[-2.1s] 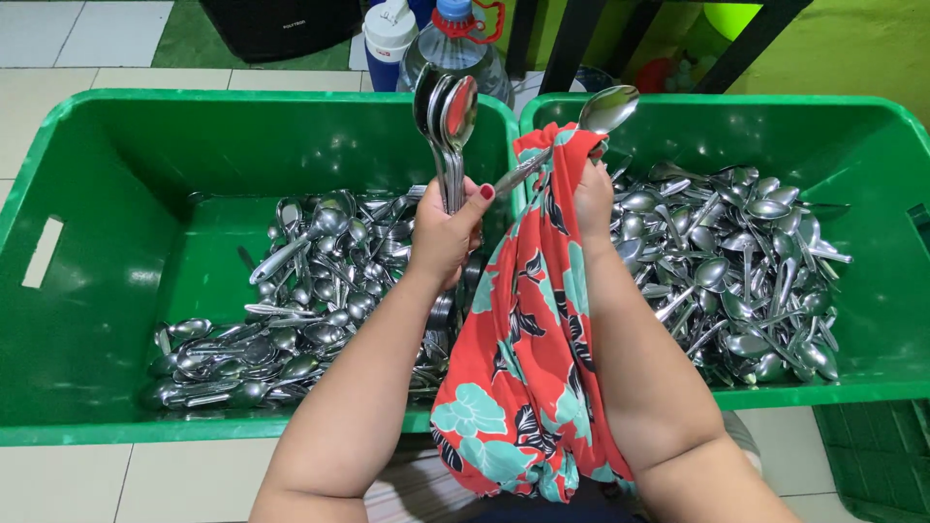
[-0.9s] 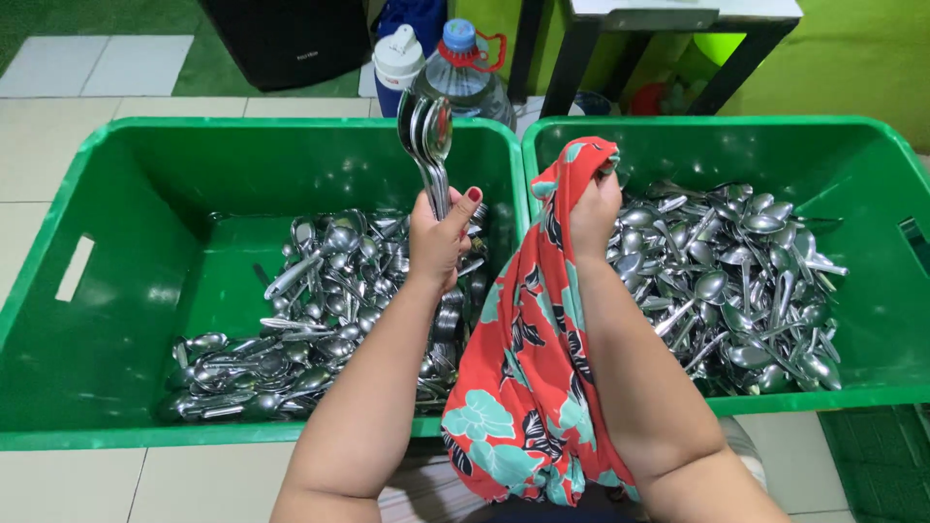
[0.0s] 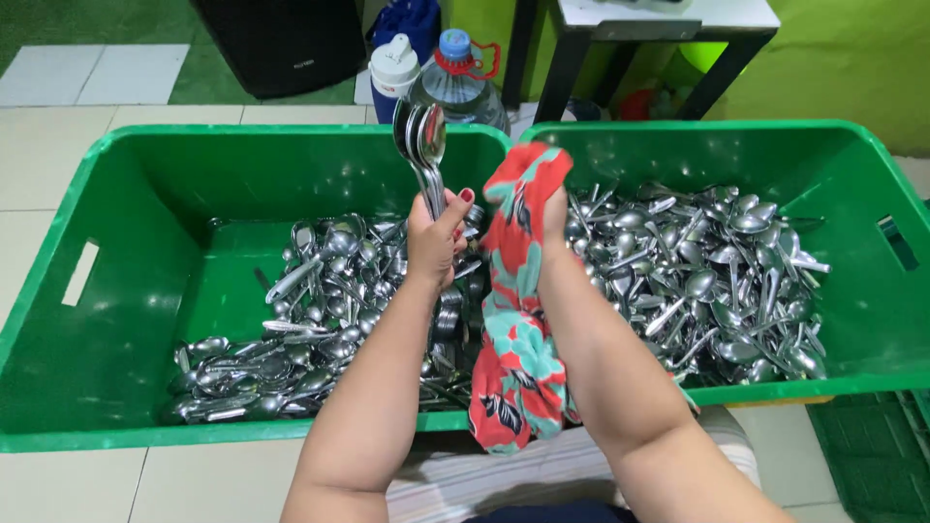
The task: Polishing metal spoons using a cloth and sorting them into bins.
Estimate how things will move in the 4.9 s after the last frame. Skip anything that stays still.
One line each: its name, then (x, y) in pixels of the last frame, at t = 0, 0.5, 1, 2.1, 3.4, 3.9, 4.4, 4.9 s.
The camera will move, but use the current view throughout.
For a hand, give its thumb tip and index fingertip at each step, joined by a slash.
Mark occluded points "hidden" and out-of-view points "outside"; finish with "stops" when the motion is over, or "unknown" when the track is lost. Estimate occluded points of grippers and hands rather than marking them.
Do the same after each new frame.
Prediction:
red floral cloth: (516, 298) (523, 295) (519, 297) (534, 285) (514, 303) (526, 292) (525, 292) (517, 296)
bunch of metal spoons: (426, 161) (446, 150) (464, 159) (460, 162) (425, 163) (434, 161) (432, 164) (418, 159)
metal spoon: hidden hidden (495, 160) (519, 191) (494, 163) (548, 150) (540, 153) (540, 139)
left hand: (469, 186)/(455, 199) (455, 197)/(472, 193) (481, 206)/(481, 212) (493, 204)/(482, 213) (464, 197)/(457, 204) (479, 199)/(462, 208) (480, 197)/(461, 206) (472, 187)/(451, 200)
right hand: (530, 164)/(524, 172) (528, 156)/(545, 136) (488, 176)/(528, 118) (555, 127)/(550, 142) (488, 188)/(477, 169) (536, 155)/(536, 144) (537, 161)/(540, 152) (495, 159)/(506, 150)

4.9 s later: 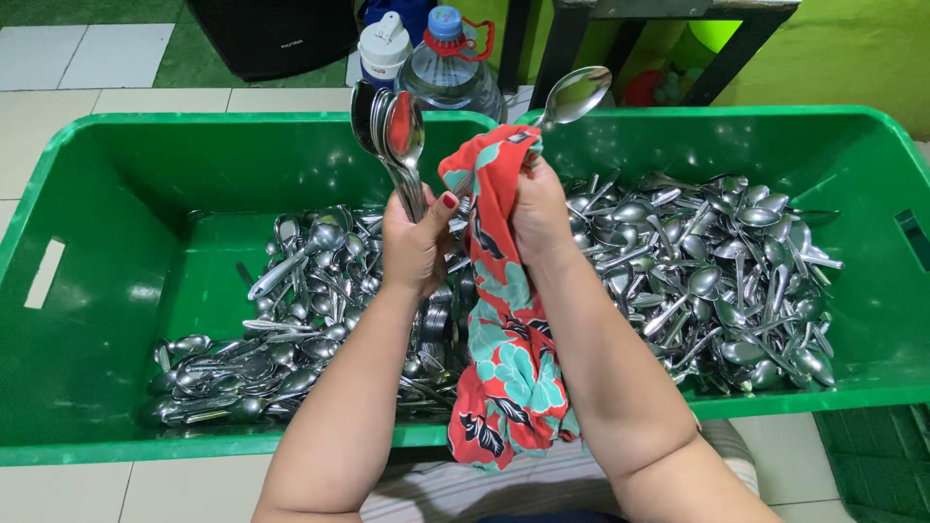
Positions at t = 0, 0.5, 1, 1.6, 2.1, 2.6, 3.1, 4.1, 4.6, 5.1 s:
bunch of metal spoons: (398, 158) (395, 157) (425, 145) (439, 154) (453, 157) (431, 150) (423, 153) (412, 152) (404, 154) (396, 154)
metal spoon: (529, 137) (525, 107) hidden hidden hidden hidden hidden hidden hidden hidden
metal spoon: hidden hidden hidden hidden hidden (489, 184) (486, 173) (539, 144) (523, 142) (521, 118)
left hand: (456, 188)/(435, 201) (426, 193)/(428, 193) (441, 186)/(454, 171) (471, 206)/(465, 209) (473, 209)/(466, 217) (463, 201)/(456, 207) (465, 201)/(456, 210) (458, 196)/(442, 211) (456, 188)/(435, 206) (453, 181)/(436, 188)
right hand: (480, 158)/(492, 148) (469, 187)/(474, 168) (558, 150)/(567, 145) (491, 163)/(508, 140) (507, 149)/(521, 131) (549, 128)/(536, 142) (510, 156)/(507, 153) (547, 157)/(546, 159) (500, 146)/(507, 140) (459, 182)/(466, 156)

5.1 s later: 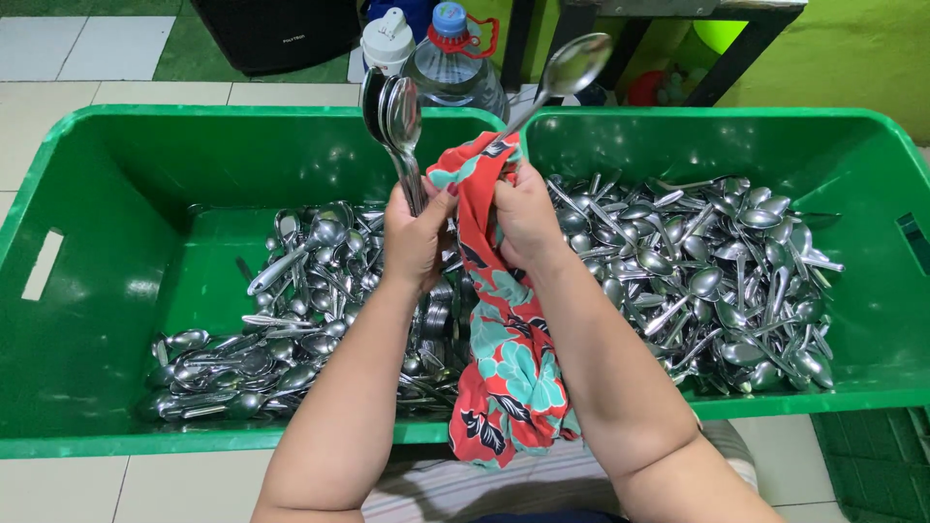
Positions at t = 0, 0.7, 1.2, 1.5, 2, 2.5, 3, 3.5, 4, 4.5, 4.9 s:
red floral cloth: (504, 305) (515, 292) (510, 296) (509, 297) (519, 288) (517, 295) (508, 301) (504, 305) (519, 295) (510, 297) (504, 304)
bunch of metal spoons: (401, 147) (437, 141) (447, 148) (446, 151) (450, 152) (432, 151) (421, 148) (414, 146) (419, 147) (410, 147) (399, 144)
metal spoon: hidden hidden (499, 159) (503, 164) (496, 193) (493, 179) (489, 164) (488, 156) (539, 141) (530, 137) (528, 107)
left hand: (459, 175)/(441, 182) (452, 186)/(462, 181) (479, 199)/(469, 207) (481, 198)/(467, 211) (479, 202)/(464, 210) (476, 192)/(464, 206) (469, 192)/(457, 202) (457, 185)/(450, 195) (465, 190)/(450, 200) (463, 185)/(444, 196) (458, 180)/(438, 189)
right hand: (464, 176)/(472, 149) (533, 150)/(554, 127) (490, 164)/(515, 124) (505, 152)/(516, 129) (539, 134)/(545, 126) (554, 149)/(540, 149) (493, 150)/(490, 150) (474, 163)/(479, 155) (541, 143)/(541, 136) (506, 141)/(512, 129) (465, 177)/(474, 151)

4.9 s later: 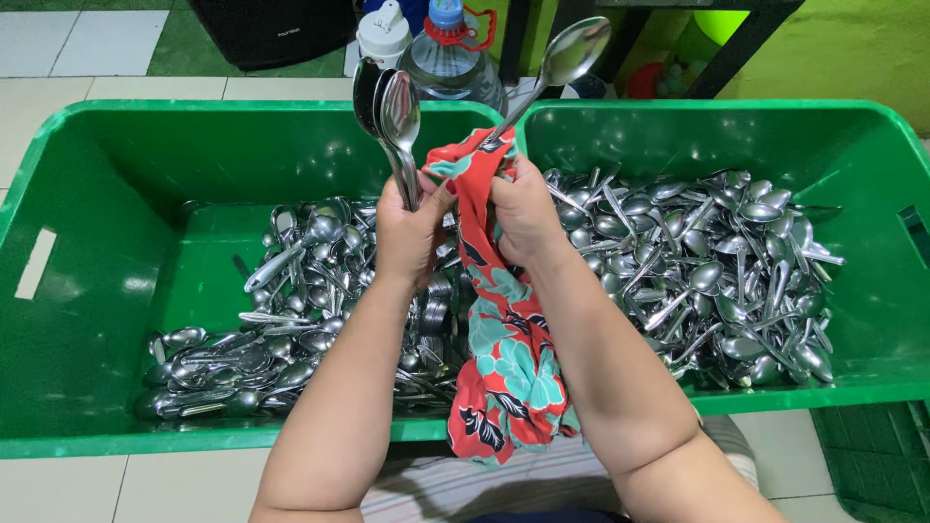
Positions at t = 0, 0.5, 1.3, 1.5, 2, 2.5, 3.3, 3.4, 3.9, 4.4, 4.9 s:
red floral cloth: (503, 301) (506, 288) (507, 286) (507, 291) (517, 286) (516, 287) (500, 303) (498, 300) (513, 291) (513, 293) (500, 300)
bunch of metal spoons: (395, 139) (402, 129) (440, 140) (443, 139) (447, 142) (433, 140) (397, 145) (394, 145) (418, 143) (404, 145) (392, 144)
metal spoon: (526, 100) (586, 80) hidden hidden hidden hidden hidden hidden hidden hidden hidden
metal spoon: hidden hidden (498, 156) (501, 156) (492, 187) (497, 174) (477, 156) (473, 153) (530, 137) (536, 133) (524, 95)
left hand: (455, 176)/(436, 185) (425, 174)/(437, 154) (471, 199)/(464, 197) (474, 198)/(467, 197) (470, 203)/(463, 200) (469, 196)/(461, 196) (452, 187)/(440, 196) (446, 187)/(435, 196) (462, 191)/(452, 194) (458, 182)/(442, 194) (458, 176)/(437, 187)
right hand: (462, 173)/(471, 146) (522, 144)/(535, 126) (476, 164)/(506, 126) (493, 152)/(507, 128) (525, 129)/(542, 116) (560, 130)/(541, 140) (458, 149)/(461, 156) (442, 158)/(449, 161) (527, 130)/(525, 130) (515, 126)/(519, 127) (444, 173)/(449, 148)

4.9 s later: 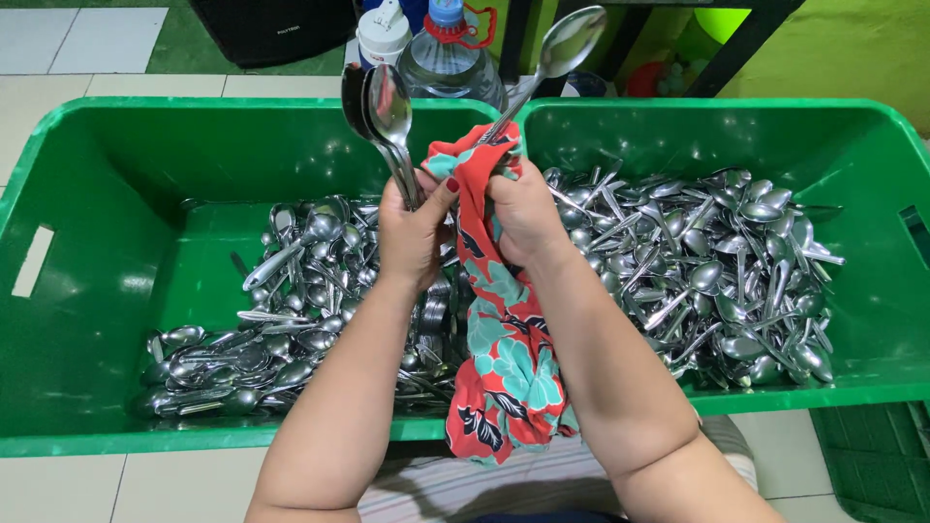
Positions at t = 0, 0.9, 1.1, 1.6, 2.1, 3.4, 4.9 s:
red floral cloth: (500, 298) (508, 285) (507, 286) (513, 288) (520, 286) (501, 297) (498, 296)
bunch of metal spoons: (392, 141) (436, 142) (442, 144) (454, 144) (448, 141) (406, 143) (397, 144)
metal spoon: hidden (493, 151) (495, 153) (491, 190) (507, 176) (492, 148) (502, 79)
left hand: (458, 173)/(437, 185) (469, 197)/(470, 184) (469, 202)/(469, 192) (477, 202)/(476, 195) (474, 202)/(477, 195) (458, 190)/(448, 193) (457, 183)/(436, 186)
right hand: (444, 170)/(450, 145) (496, 153)/(518, 123) (485, 158)/(509, 114) (506, 135)/(519, 117) (553, 115)/(553, 111) (474, 152)/(477, 144) (462, 152)/(464, 139)

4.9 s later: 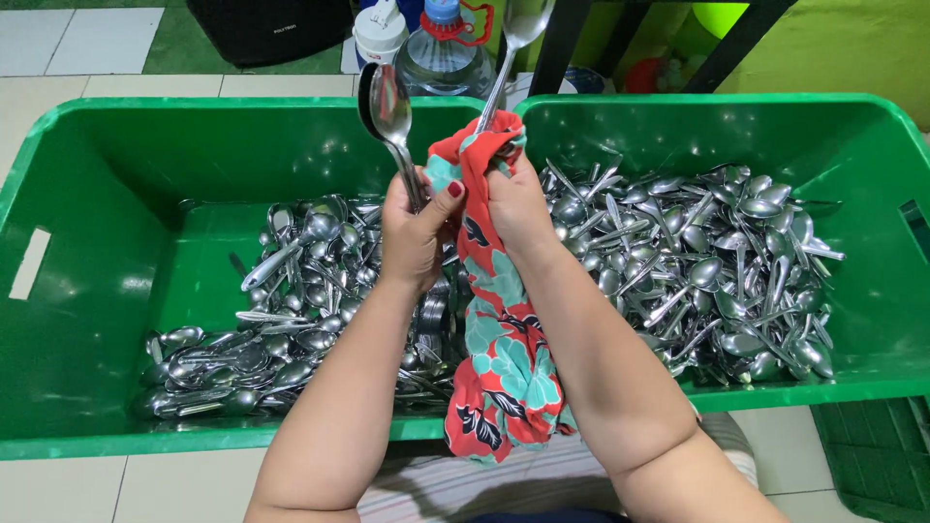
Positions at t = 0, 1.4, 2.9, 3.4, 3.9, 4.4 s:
red floral cloth: (497, 293) (508, 288) (500, 299) (517, 288) (520, 283) (505, 291)
bunch of metal spoons: (395, 141) (450, 149) (396, 150) (431, 148) (420, 152) (396, 151)
metal spoon: hidden (485, 191) (466, 153) (531, 136) (544, 131) (523, 133)
left hand: (456, 180)/(435, 184) (480, 203)/(478, 201) (455, 186)/(446, 194) (472, 198)/(473, 195) (479, 193)/(464, 197) (468, 185)/(447, 197)
right hand: (461, 149)/(463, 136) (505, 136)/(516, 120) (446, 158)/(451, 149) (542, 143)/(542, 142) (547, 133)/(546, 133) (504, 153)/(509, 143)

